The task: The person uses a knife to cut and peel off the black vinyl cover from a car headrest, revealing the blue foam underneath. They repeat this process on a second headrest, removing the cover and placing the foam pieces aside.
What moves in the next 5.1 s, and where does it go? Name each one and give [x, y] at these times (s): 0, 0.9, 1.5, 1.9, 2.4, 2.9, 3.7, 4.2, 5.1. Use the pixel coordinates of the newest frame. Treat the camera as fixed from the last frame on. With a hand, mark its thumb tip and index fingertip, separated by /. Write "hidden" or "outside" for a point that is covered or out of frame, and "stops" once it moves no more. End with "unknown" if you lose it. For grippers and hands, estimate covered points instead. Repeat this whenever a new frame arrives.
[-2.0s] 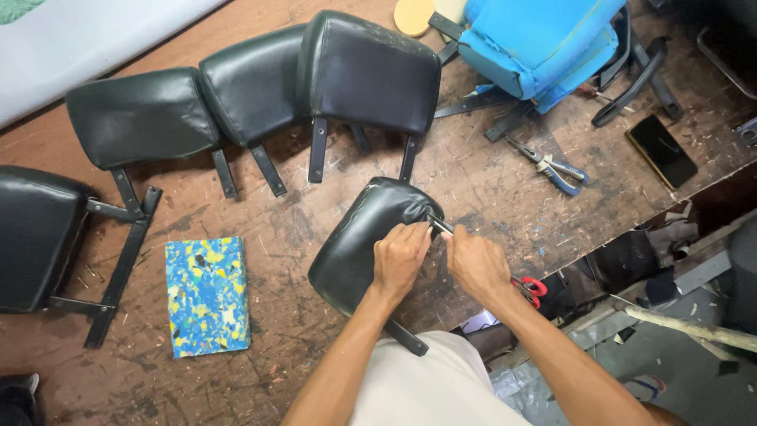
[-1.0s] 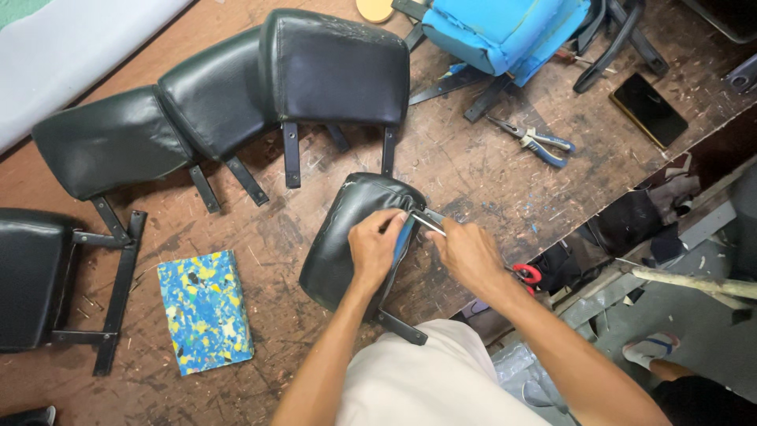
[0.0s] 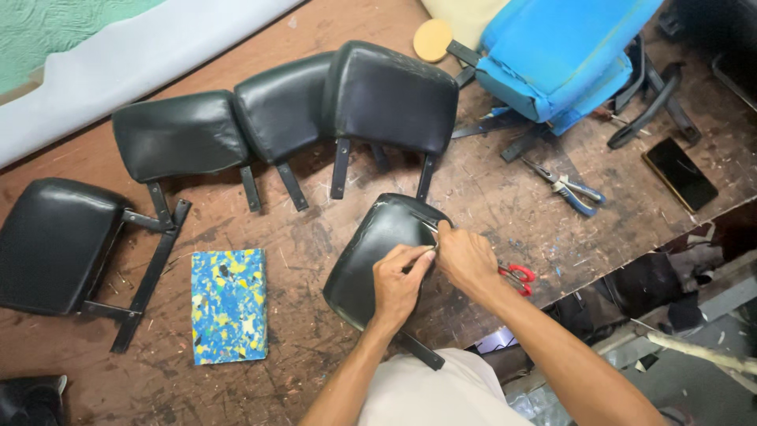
blue foam headrest with metal posts: [378, 258] [390, 275] [393, 280] [399, 293] [418, 293] [416, 292] [396, 271] [422, 284] [448, 283]
black vinyl cover with white backing: [367, 258] [366, 278] [367, 281] [378, 291] [402, 301] [403, 303] [372, 289] [397, 295] [414, 315]
red-handled scissors: [475, 258] [450, 248] [460, 238] [471, 252] [473, 253] [482, 254] [486, 269] [500, 255] [496, 236]
left hand: [434, 254]/[432, 247] [399, 249]/[387, 241] [407, 265]/[405, 254] [410, 292]/[407, 284] [389, 280]/[390, 263] [407, 255]/[405, 272] [422, 271]/[417, 278] [434, 293]/[423, 308] [415, 289]/[411, 300]
right hand: [438, 242]/[451, 239] [407, 237]/[421, 235] [413, 231]/[427, 229] [418, 246]/[434, 242] [426, 250]/[442, 247] [433, 248]/[452, 248] [430, 258]/[448, 259] [443, 269]/[453, 228] [460, 231]/[460, 229]

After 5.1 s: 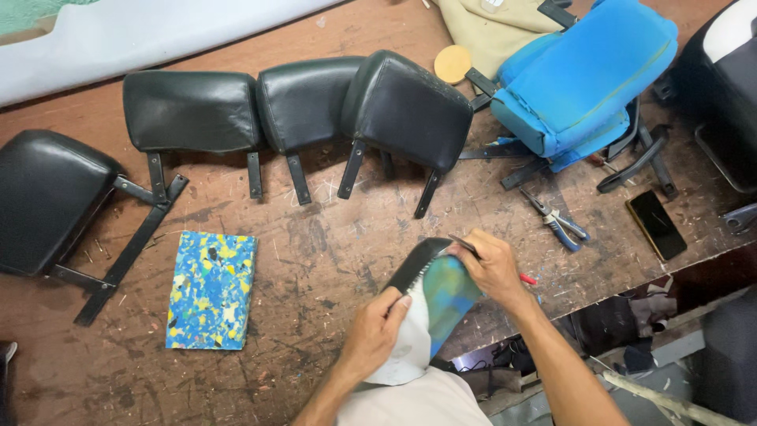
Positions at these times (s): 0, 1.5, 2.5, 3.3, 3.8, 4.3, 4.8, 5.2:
blue foam headrest with metal posts: [438, 298] [370, 307] [438, 257] [429, 261] [425, 267] [445, 261] [471, 204] [414, 255]
black vinyl cover with white backing: [402, 325] [339, 349] [388, 304] [426, 327] [425, 336] [459, 341] [261, 378] hidden
red-handled scissors: [487, 260] [487, 318] [522, 287] [469, 232] [467, 226] [465, 212] [550, 197] [477, 214]
thin clear plastic sheet: hidden [362, 237] [338, 271] [363, 292] [348, 270] [330, 241] stops
left hand: [407, 300]/[400, 311] [351, 225]/[347, 224] [323, 264]/[328, 238] [379, 316]/[388, 303] [382, 332]/[380, 310] [399, 333]/[414, 315] [193, 393]/[193, 359] outside
right hand: [455, 250]/[455, 248] [453, 316]/[453, 302] [503, 256]/[503, 256] [434, 206]/[439, 197] [429, 202]/[439, 206] [417, 237]/[425, 215] [517, 175]/[546, 185] [427, 203]/[458, 191]

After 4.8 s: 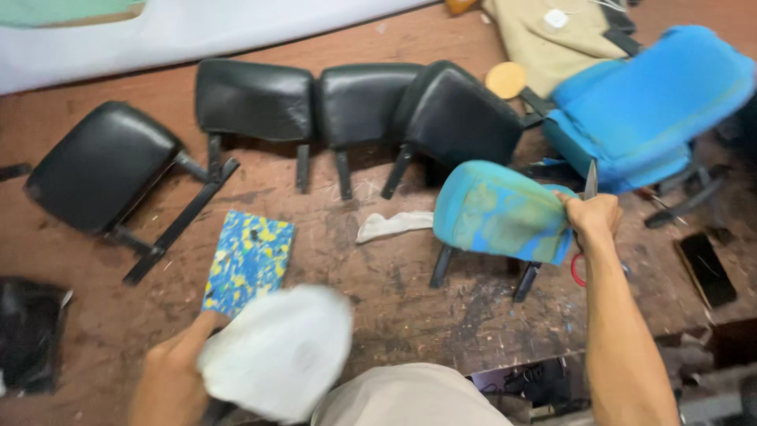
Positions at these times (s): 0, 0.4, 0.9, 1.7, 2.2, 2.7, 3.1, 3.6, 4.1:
blue foam headrest with metal posts: [503, 215] [428, 260] [476, 286] [450, 261] [446, 259] [456, 269] [526, 288] outside outside
red-handled scissors: [587, 219] [509, 225] [575, 286] [531, 265] [522, 266] [496, 311] [561, 352] [727, 173] [650, 34]
thin clear plastic sheet: [394, 225] [394, 225] [394, 225] [318, 283] hidden hidden hidden hidden hidden
left hand: [215, 356]/[220, 324] outside [427, 262]/[438, 267] [283, 335]/[288, 330] [225, 399]/[213, 397] [433, 281]/[419, 258] [487, 324]/[475, 275] [450, 309]/[454, 298] [394, 277]/[394, 271]
right hand: [555, 192]/[584, 206] [459, 208]/[491, 200] [541, 258]/[554, 245] [516, 238]/[512, 227] [506, 235]/[507, 231] [466, 286]/[476, 270] [539, 307]/[543, 278] outside outside

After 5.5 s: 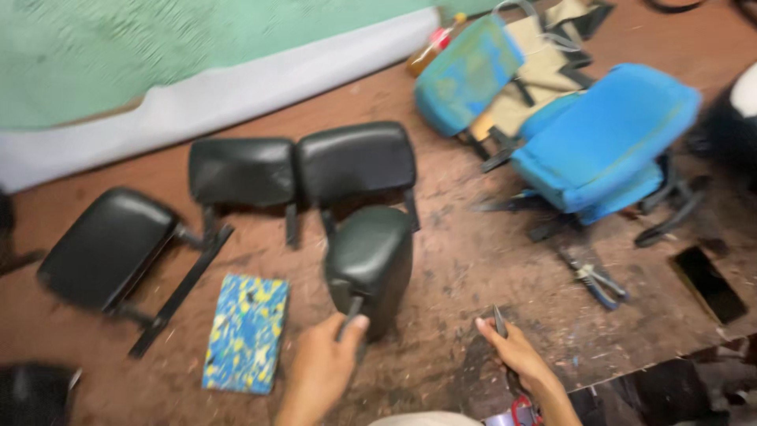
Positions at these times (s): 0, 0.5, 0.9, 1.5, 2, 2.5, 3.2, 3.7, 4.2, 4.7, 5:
red-handled scissors: [510, 361] [462, 373] [464, 359] [459, 357] [491, 358] [497, 341] [476, 330] stops
needle-nose pliers: [588, 276] [588, 276] [588, 276] [588, 276] [588, 276] [588, 276] [585, 277] [561, 299] [517, 274] [486, 312] [460, 331]
black vinyl headrest with metal posts: [370, 266] [374, 323] [396, 320] [396, 319] [392, 318] [393, 320] [398, 353] [401, 325] [463, 271] [406, 315] [389, 340]
left hand: [360, 320]/[350, 333] [434, 367]/[437, 361] [386, 349]/[394, 335] [389, 341]/[386, 334] [383, 345]/[382, 331] [384, 347]/[384, 331] [333, 378]/[317, 355] [326, 371]/[328, 378] [434, 293]/[445, 278] [377, 328]/[374, 354] [385, 376]/[373, 400]
right hand: [479, 324]/[481, 328] [442, 362]/[434, 325] [445, 346]/[442, 332] [444, 342]/[441, 328] [467, 328]/[466, 307] [478, 302]/[490, 283] [565, 283]/[585, 262] [539, 313]/[539, 304] [486, 285]/[495, 283] [473, 336]/[472, 324] [460, 359]/[465, 350]

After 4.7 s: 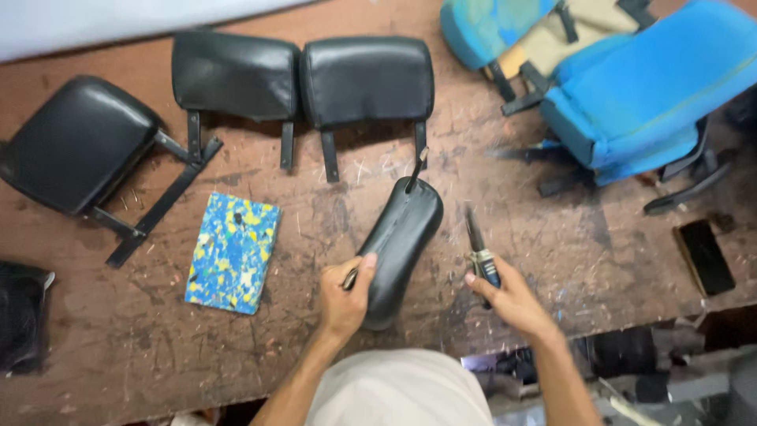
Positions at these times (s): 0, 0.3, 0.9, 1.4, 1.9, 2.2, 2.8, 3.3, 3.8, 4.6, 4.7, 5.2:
needle-nose pliers: [481, 258] [446, 273] [451, 276] [444, 277] [440, 274] [431, 271] [431, 269] [422, 286] [429, 283] [415, 312] stops
black vinyl headrest with metal posts: [400, 251] [377, 272] [372, 275] [372, 273] [372, 266] [372, 266] [367, 268] [370, 269] [369, 263] [381, 261] stops
left hand: [370, 258]/[363, 284] [373, 307]/[357, 329] [376, 319]/[362, 340] [365, 310]/[350, 331] [377, 317]/[361, 337] [366, 311]/[354, 332] [349, 307]/[347, 322] [368, 317]/[352, 339] [393, 323]/[373, 340] [387, 318]/[371, 337] [388, 323]/[371, 340] [380, 320]/[363, 329]
right hand: [467, 279]/[467, 267] [450, 299]/[456, 291] [469, 303]/[468, 288] [459, 307]/[462, 300] [440, 296]/[451, 302] [424, 283]/[438, 290] [440, 288]/[436, 274] [427, 310]/[425, 299] [444, 303]/[429, 273] [418, 328]/[415, 303] [413, 329]/[410, 306] [407, 343]/[402, 331]

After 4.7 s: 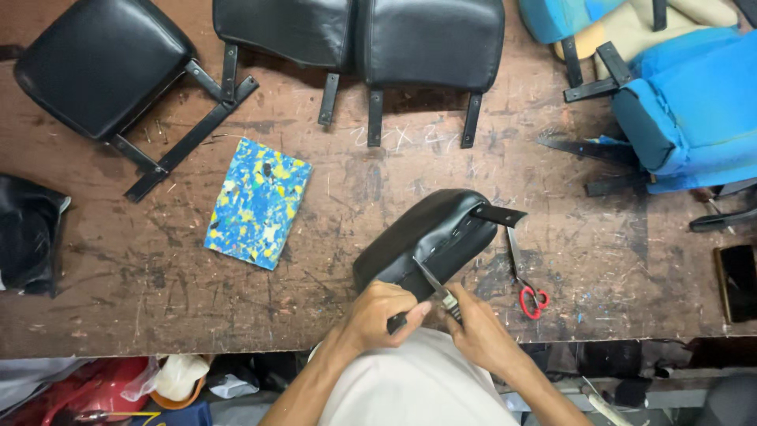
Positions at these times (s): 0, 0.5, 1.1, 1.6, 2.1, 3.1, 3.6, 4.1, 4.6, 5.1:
needle-nose pliers: [446, 298] [447, 303] [543, 280] [425, 233] [401, 237] [398, 242] [431, 259] [400, 257] [442, 242] [497, 259]
black vinyl headrest with metal posts: [423, 244] [425, 244] [371, 267] [366, 264] [348, 248] [347, 247] [363, 249] [348, 242] [395, 216] [430, 216]
left hand: [424, 307]/[403, 321] [419, 304]/[400, 310] [369, 199]/[343, 213] [399, 206]/[380, 177] [364, 251]/[342, 228] [366, 244]/[359, 244] [393, 247]/[387, 252] [369, 254]/[363, 257] [423, 254]/[370, 199] [445, 251]/[443, 180]
right hand: [443, 315]/[442, 291] [436, 328]/[429, 315] [518, 296]/[518, 280] [397, 249]/[404, 231] [378, 255]/[382, 238] [388, 264]/[387, 241] [431, 283]/[430, 255] [392, 272]/[391, 255] [431, 256]/[435, 245] [483, 273]/[486, 266]

